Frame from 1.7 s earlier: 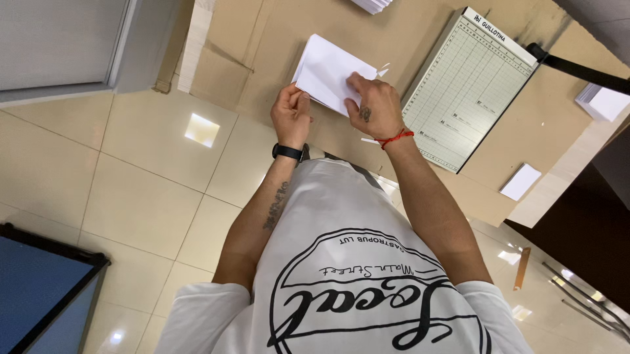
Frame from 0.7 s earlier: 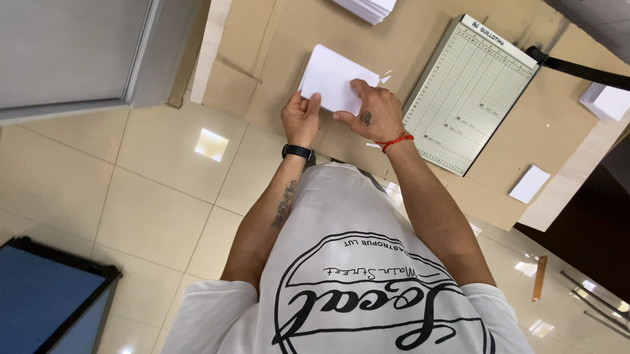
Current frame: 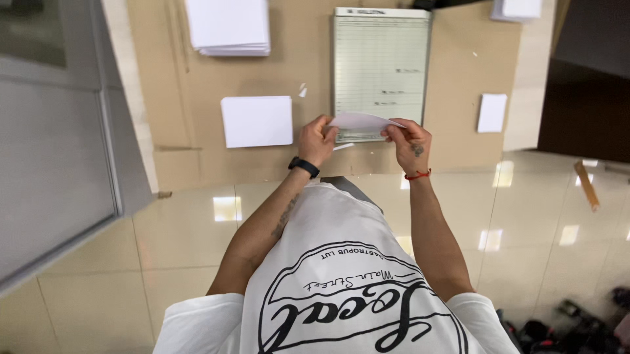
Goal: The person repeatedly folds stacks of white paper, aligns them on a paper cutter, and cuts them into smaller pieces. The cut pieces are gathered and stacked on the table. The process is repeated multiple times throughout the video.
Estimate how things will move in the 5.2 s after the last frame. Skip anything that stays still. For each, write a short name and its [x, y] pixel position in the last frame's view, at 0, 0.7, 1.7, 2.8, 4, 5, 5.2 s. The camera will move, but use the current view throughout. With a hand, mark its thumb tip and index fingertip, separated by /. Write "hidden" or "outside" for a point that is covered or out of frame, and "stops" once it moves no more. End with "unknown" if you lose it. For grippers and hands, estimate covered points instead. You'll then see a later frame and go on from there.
white paper sheets: [362, 122] [378, 130] [382, 117] [421, 98] [438, 44] [447, 49] [442, 49]
black paper cutter blade arm: outside outside outside outside outside outside [462, 71]
left hand: [335, 127]/[336, 120] [351, 117]/[350, 122] [355, 113]/[365, 112] [387, 97]/[386, 87] [415, 66]/[414, 42] [421, 69]/[425, 49] [418, 69]/[422, 48]
right hand: [386, 125]/[387, 118] [396, 125]/[398, 121] [397, 121]/[395, 116] [424, 109]/[424, 114] [438, 62]/[436, 68] outside [528, 80]/[529, 84]

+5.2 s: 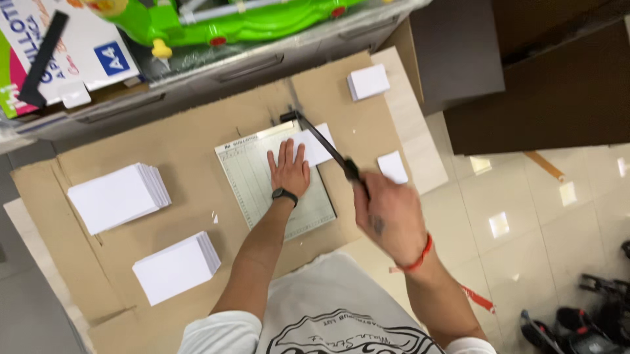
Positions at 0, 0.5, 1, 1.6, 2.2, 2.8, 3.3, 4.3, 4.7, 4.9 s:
black paper cutter blade arm: [337, 157] [332, 172] [328, 171] [323, 101] stops
left hand: [307, 160]/[303, 142] [315, 156]/[309, 139] [313, 158]/[308, 141] [315, 158]/[309, 140] [317, 184]/[307, 164] [261, 252]/[258, 244] [203, 290]/[187, 290] [190, 287]/[162, 286] [176, 292]/[152, 291] [178, 290]/[154, 289]
right hand: [357, 184]/[362, 184] [353, 223]/[359, 238] [350, 222]/[354, 244] [338, 138]/[331, 144] [327, 152]/[329, 156] [243, 246]/[246, 241] [205, 273]/[191, 262] [197, 271]/[182, 261] [177, 275]/[177, 263] [177, 275]/[178, 262]

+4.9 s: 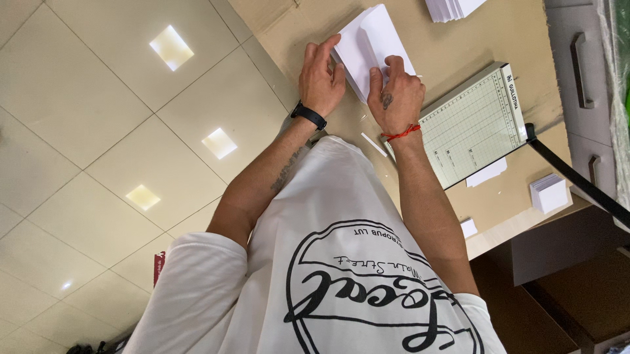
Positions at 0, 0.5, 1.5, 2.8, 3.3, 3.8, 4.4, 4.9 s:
left hand: [337, 66]/[339, 36] [338, 61]/[340, 36] [344, 65]/[339, 39] [348, 55]/[350, 35] [350, 54]/[347, 27] [350, 53]/[349, 26] [347, 56]/[338, 19] [356, 34]/[344, 57]
right hand: [374, 69]/[385, 63] [376, 69]/[385, 68] [357, 83]/[386, 64] [362, 76]/[389, 63] [357, 78]/[388, 62] [358, 75]/[386, 63] [365, 76]/[387, 61] [353, 79]/[383, 66]

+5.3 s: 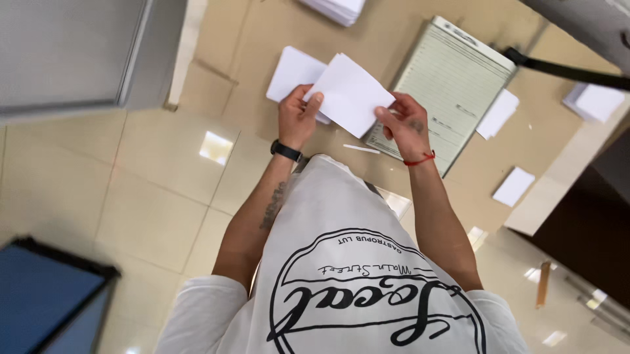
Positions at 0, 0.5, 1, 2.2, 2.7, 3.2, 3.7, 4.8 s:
white paper sheets: [349, 94] [424, 137] [425, 132] [484, 105] [484, 102] [492, 104] stops
black paper cutter blade arm: [576, 74] [576, 74] [576, 74] [576, 74] [576, 74] [576, 74] [576, 74] [459, 135]
left hand: [318, 94]/[320, 90] [396, 120]/[406, 121] [407, 116]/[403, 116] [464, 107]/[479, 94] [464, 106]/[481, 90] [469, 108]/[484, 93] [476, 109]/[493, 96] [473, 115]/[487, 97]
right hand: [377, 108]/[383, 95] [448, 152]/[453, 147] [444, 144]/[443, 137] [492, 122]/[490, 124] [494, 118]/[490, 120] [477, 147]/[467, 150] outside [450, 186]/[435, 208]

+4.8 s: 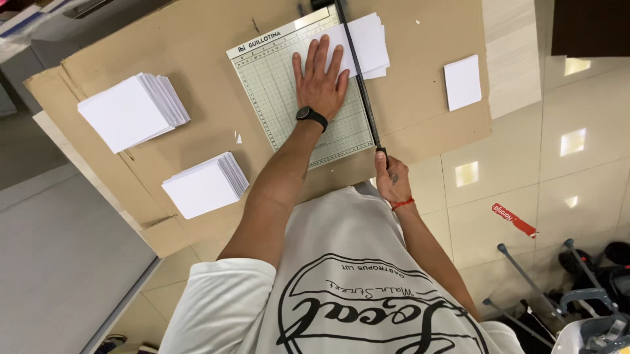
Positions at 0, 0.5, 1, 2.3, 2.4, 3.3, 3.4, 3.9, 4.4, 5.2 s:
black paper cutter blade arm: [361, 87] [357, 87] [358, 88] [351, 3] stops
bunch of small white paper pieces: hidden hidden hidden [371, 57] [372, 55] [424, 172] [429, 175] [357, 179] [316, 181] [318, 185]
left hand: [347, 70]/[341, 46] [345, 70]/[339, 47] [345, 71]/[338, 47] [357, 93]/[354, 63] [358, 79]/[357, 48] [395, 167]/[409, 144] [388, 168]/[398, 140] [349, 185]/[389, 152] [335, 167]/[351, 143] [346, 173]/[354, 155]
right hand: [379, 151]/[387, 175] [379, 152]/[377, 175] [376, 154]/[376, 175] [372, 85]/[371, 85] [375, 75]/[376, 74] [408, 174]/[407, 177] [416, 178]/[416, 178] [356, 171]/[358, 174] [318, 220]/[332, 157] [307, 219]/[320, 155]

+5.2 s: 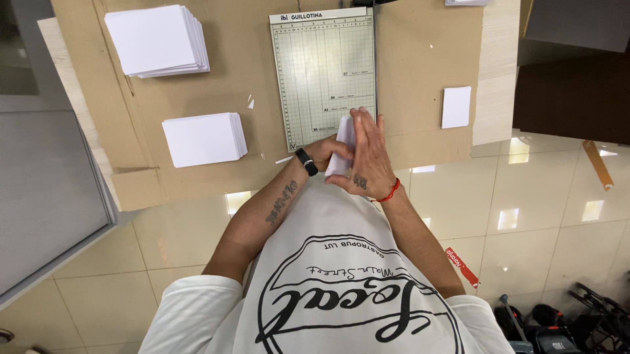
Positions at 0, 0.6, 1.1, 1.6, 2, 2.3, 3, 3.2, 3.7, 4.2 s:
bunch of small white paper pieces: [342, 146] [341, 143] [337, 147] [343, 122] [345, 117] [344, 121] [457, 104] stops
left hand: [353, 159]/[362, 146] [351, 160]/[361, 147] [346, 164]/[355, 151] [330, 123]/[338, 117] [331, 117]/[341, 111] [330, 118]/[335, 118] [341, 133]/[343, 129] [340, 135]/[342, 132] [336, 144]/[340, 136] [254, 169]/[254, 164]
right hand: [319, 181]/[355, 113] [321, 175]/[344, 118] [329, 184]/[340, 121] [358, 124]/[356, 120] [356, 117]/[350, 111] [355, 123]/[354, 119] [458, 115]/[454, 120] [462, 118]/[450, 126] [363, 129]/[361, 134] [230, 163]/[217, 144]

